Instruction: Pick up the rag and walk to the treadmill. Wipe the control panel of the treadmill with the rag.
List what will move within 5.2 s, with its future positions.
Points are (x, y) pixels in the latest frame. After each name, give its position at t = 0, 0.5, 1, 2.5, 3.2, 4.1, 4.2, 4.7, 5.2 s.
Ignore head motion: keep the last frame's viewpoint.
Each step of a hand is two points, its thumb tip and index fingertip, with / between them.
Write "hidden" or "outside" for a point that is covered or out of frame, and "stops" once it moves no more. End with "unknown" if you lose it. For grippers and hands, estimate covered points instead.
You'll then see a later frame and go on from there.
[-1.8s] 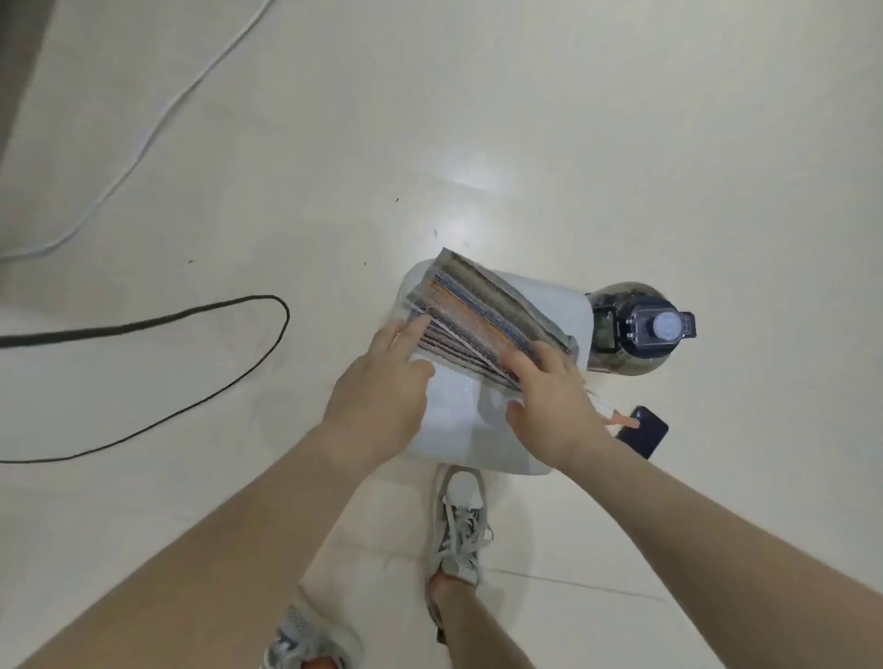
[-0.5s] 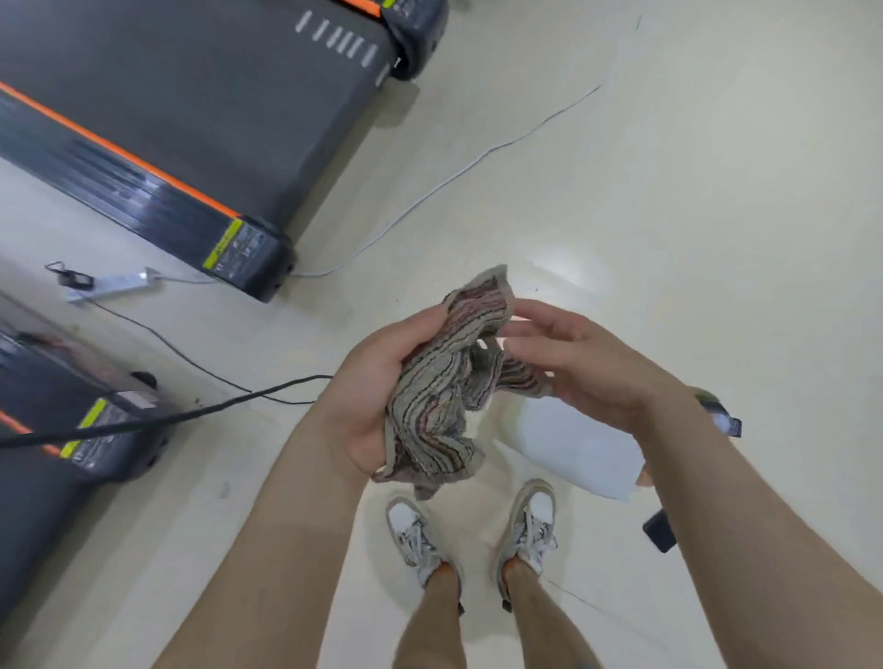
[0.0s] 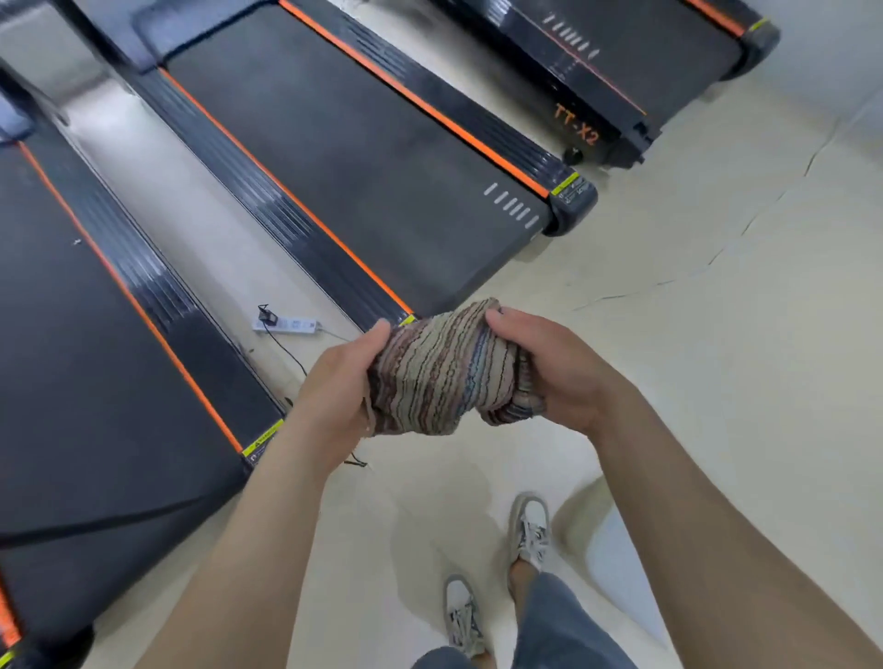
striped rag: (448, 370) (394, 129) outside outside outside outside outside outside outside
left hand: (389, 322)/(418, 345) (272, 49)/(292, 49) outside outside outside outside outside outside outside
right hand: (484, 316)/(462, 333) (461, 137)/(451, 133) outside outside outside outside outside outside outside

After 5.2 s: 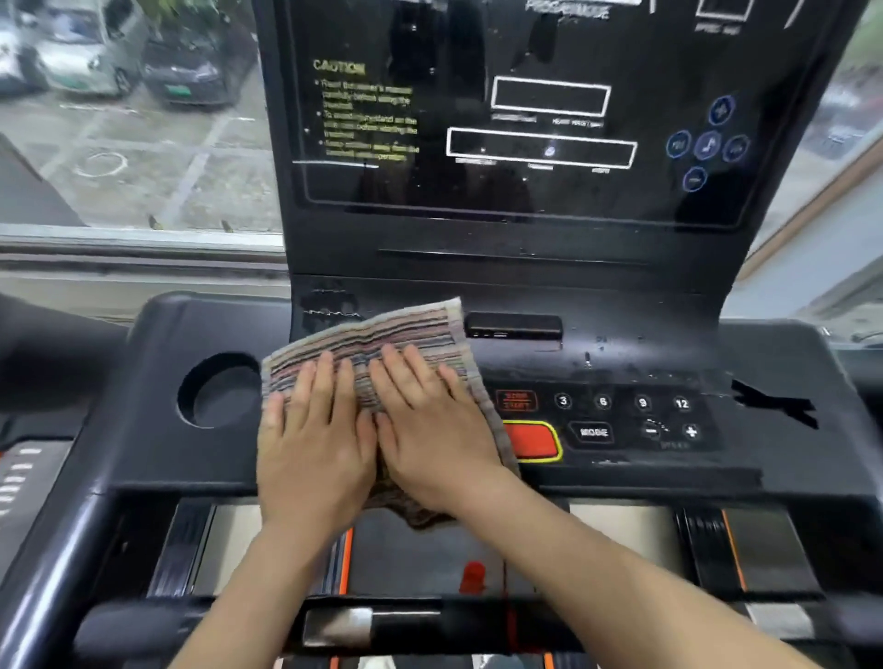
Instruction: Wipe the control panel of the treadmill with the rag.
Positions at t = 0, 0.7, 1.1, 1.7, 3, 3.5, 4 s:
striped rag: (384, 407) (599, 418) (663, 401) (682, 402) (668, 422) (663, 396) (591, 415)
left hand: (361, 413)/(339, 373) (600, 433)/(576, 390) (690, 395)/(669, 341) (683, 433)/(652, 386) (668, 433)/(645, 380) (679, 384)/(654, 338) (594, 423)/(543, 379)
right hand: (377, 407)/(372, 355) (614, 415)/(592, 362) (699, 395)/(701, 371) (709, 406)/(725, 353) (678, 417)/(679, 416) (678, 358)/(662, 345) (609, 409)/(594, 372)

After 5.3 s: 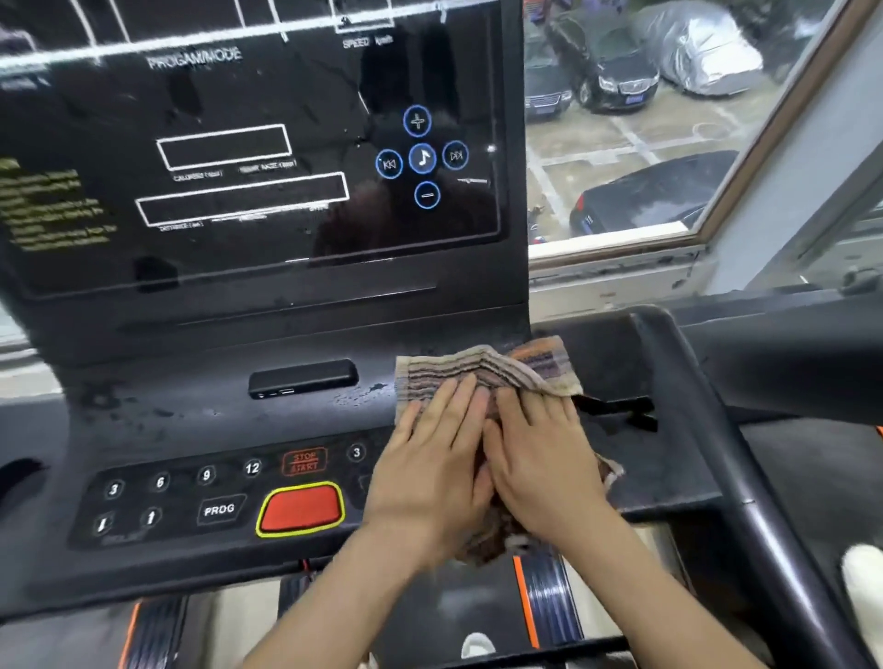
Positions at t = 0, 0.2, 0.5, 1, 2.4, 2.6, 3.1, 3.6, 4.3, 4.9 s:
striped rag: (494, 435) (415, 416) (432, 435) (177, 504) (297, 422) (216, 452) (432, 421) (470, 369) (438, 326) (431, 321)
left hand: (484, 458)/(471, 397) (400, 431)/(382, 385) (420, 456)/(401, 393) (157, 514)/(144, 465) (286, 411)/(292, 385) (194, 424)/(199, 414) (407, 423)/(397, 383) (446, 386)/(445, 328) (397, 301)/(397, 286) (392, 291)/(400, 293)
right hand: (493, 419)/(501, 402) (398, 398)/(397, 371) (438, 428)/(458, 405) (170, 514)/(197, 469) (307, 397)/(317, 383) (214, 421)/(218, 408) (428, 406)/(463, 399) (477, 333)/(503, 320) (438, 302)/(438, 275) (433, 298)/(442, 277)

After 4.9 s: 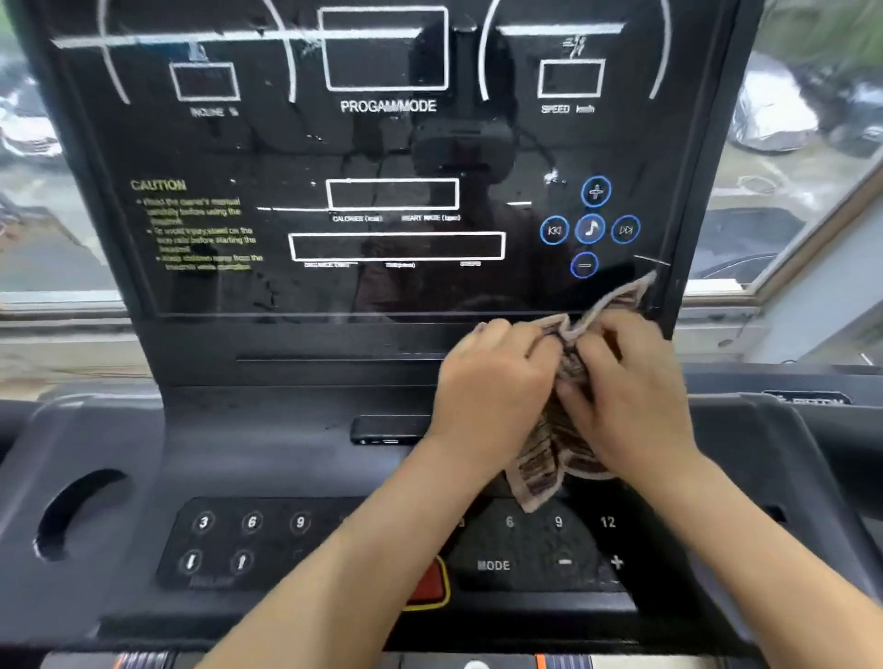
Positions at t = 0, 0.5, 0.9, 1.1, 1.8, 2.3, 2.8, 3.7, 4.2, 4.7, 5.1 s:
striped rag: (563, 393) (259, 392) (329, 435) (462, 468) (488, 518) (303, 548) (539, 538) (579, 435) (608, 393) (608, 402) (637, 204)
left hand: (525, 356)/(533, 358) (184, 389)/(215, 350) (301, 439)/(290, 409) (434, 456)/(434, 418) (474, 547)/(444, 489) (281, 568)/(257, 524) (522, 544)/(507, 511) (569, 481)/(563, 419) (618, 437)/(630, 373) (633, 457)/(631, 384) (667, 272)/(671, 185)
right hand: (565, 367)/(577, 346) (239, 354)/(248, 354) (338, 428)/(325, 386) (465, 461)/(460, 420) (496, 536)/(498, 479) (306, 568)/(313, 516) (549, 524)/(531, 492) (587, 449)/(630, 398) (629, 397)/(676, 352) (651, 375)/(649, 343) (708, 155)/(696, 127)

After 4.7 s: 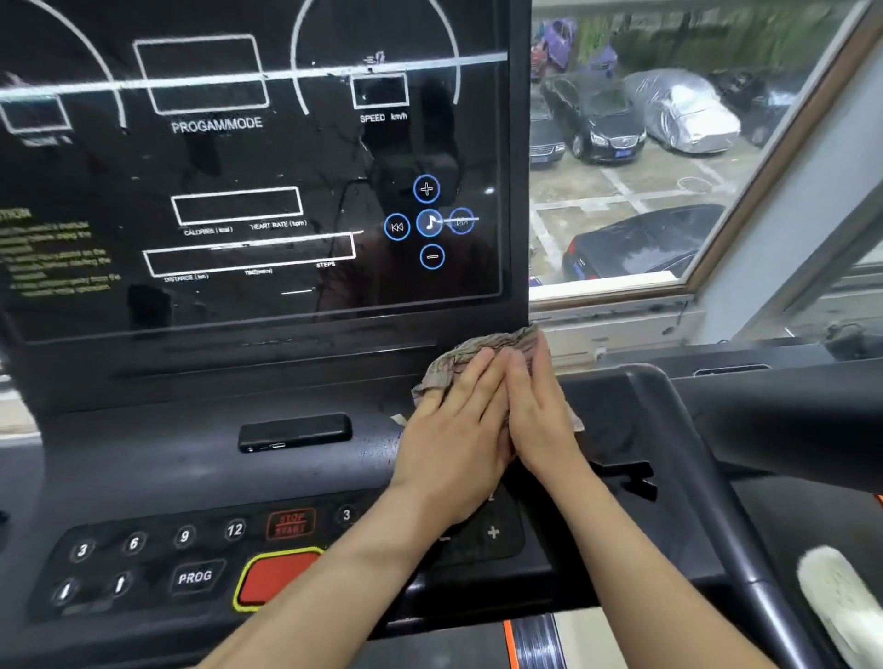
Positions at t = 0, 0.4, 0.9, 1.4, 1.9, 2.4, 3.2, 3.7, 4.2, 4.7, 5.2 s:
striped rag: (486, 379) (476, 194) (469, 221) outside (424, 104) outside outside outside outside outside outside
left hand: (511, 427)/(506, 360) (509, 252)/(499, 174) (499, 269)/(499, 202) outside (411, 187)/(397, 102) (60, 35)/outside outside outside outside outside (38, 276)/outside
right hand: (512, 347)/(524, 322) (522, 145)/(518, 123) (517, 175)/(504, 170) outside (397, 85)/outside outside outside outside outside outside outside

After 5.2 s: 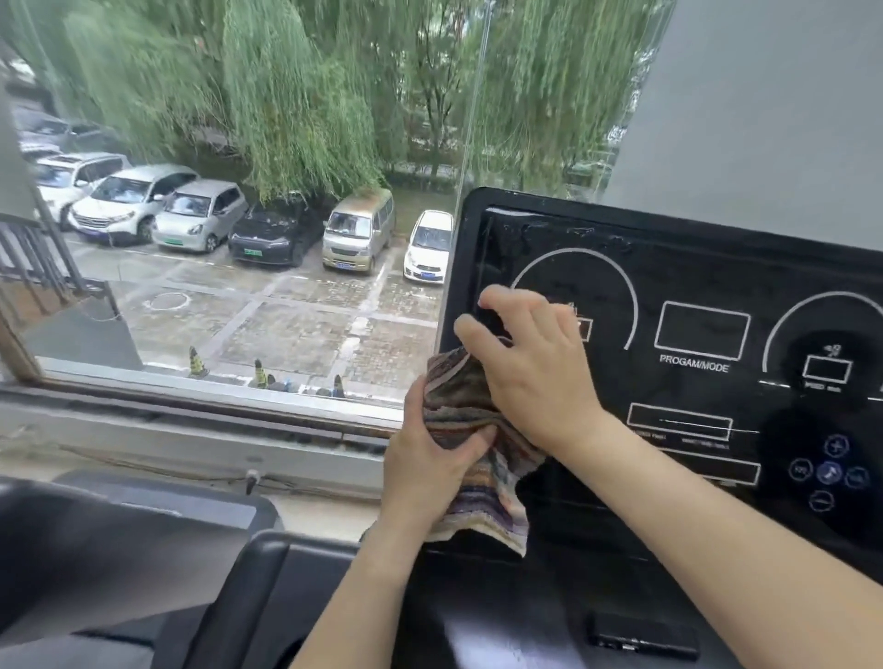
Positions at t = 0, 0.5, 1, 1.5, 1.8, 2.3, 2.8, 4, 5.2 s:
striped rag: (476, 441) (509, 244) (553, 275) (517, 277) (590, 291) (828, 348) (865, 342) (858, 513) (518, 329)
left hand: (496, 430)/(435, 370) (574, 202)/(525, 213) (556, 235)/(537, 180) (502, 226)/(496, 166) (602, 154)/(578, 214) outside/(833, 245) outside/(873, 249) outside (511, 283)/(482, 227)
right hand: (497, 336)/(472, 317) (551, 177)/(549, 179) (509, 154)/(497, 131) (470, 187)/(471, 142) (591, 189)/(573, 177) (875, 254)/(859, 241) outside (859, 493)/outside (525, 304)/(532, 246)

